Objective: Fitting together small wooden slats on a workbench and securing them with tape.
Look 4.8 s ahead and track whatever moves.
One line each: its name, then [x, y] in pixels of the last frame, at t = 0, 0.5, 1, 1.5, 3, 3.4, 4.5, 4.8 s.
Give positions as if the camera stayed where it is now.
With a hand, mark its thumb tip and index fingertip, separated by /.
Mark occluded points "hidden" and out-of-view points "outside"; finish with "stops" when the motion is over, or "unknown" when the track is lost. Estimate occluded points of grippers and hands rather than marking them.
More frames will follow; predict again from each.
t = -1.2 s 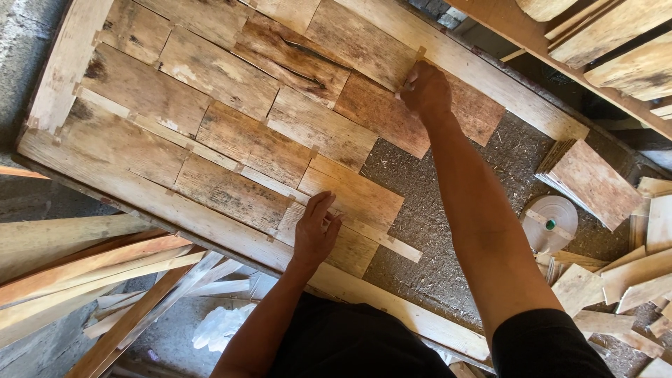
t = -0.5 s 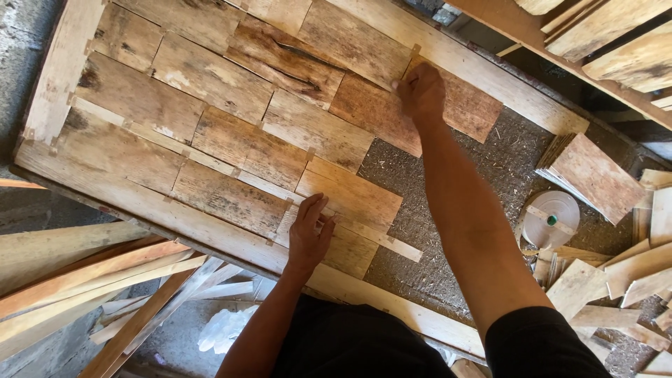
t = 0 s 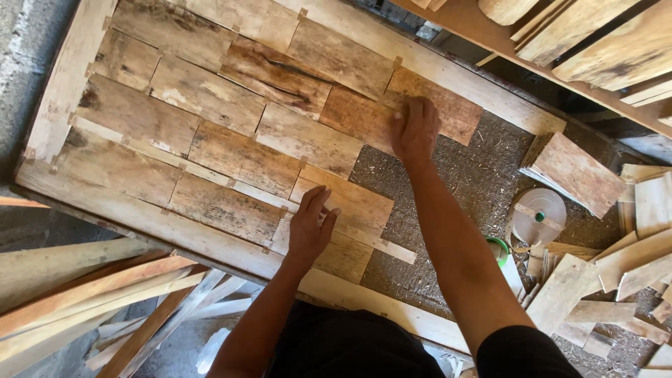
left hand: [336, 210]/[329, 189] [383, 146]/[372, 114] [390, 127]/[376, 90] [390, 130]/[383, 92] [398, 121]/[374, 87] [399, 125]/[374, 88] [402, 110]/[381, 70] [408, 87]/[393, 46]
right hand: [396, 112]/[404, 100] [407, 129]/[427, 104] [404, 132]/[423, 106] [403, 130]/[422, 105] [403, 128]/[424, 103] stops

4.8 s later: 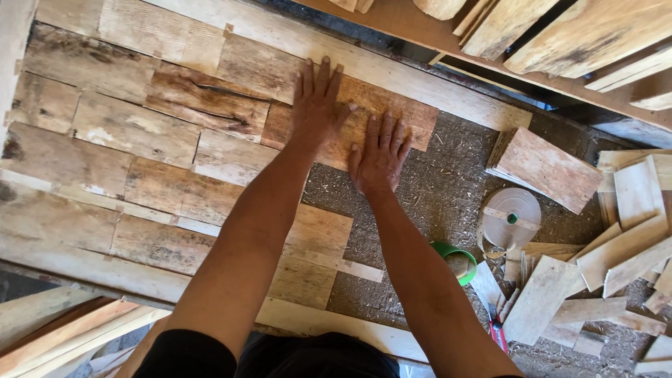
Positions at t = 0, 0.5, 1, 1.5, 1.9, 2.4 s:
orange-brown wooden slat: [313, 135] [323, 138] [330, 138] [322, 143] stops
left hand: [357, 103]/[337, 62] [358, 96]/[344, 55] [358, 119]/[330, 77] [369, 180]/[343, 142] [375, 323]/[359, 276] [370, 342]/[363, 297]
right hand: [356, 143]/[375, 113] [359, 139]/[378, 111] [359, 137]/[378, 111] [356, 143]/[382, 113] [382, 149]/[407, 126] [377, 252]/[393, 228]

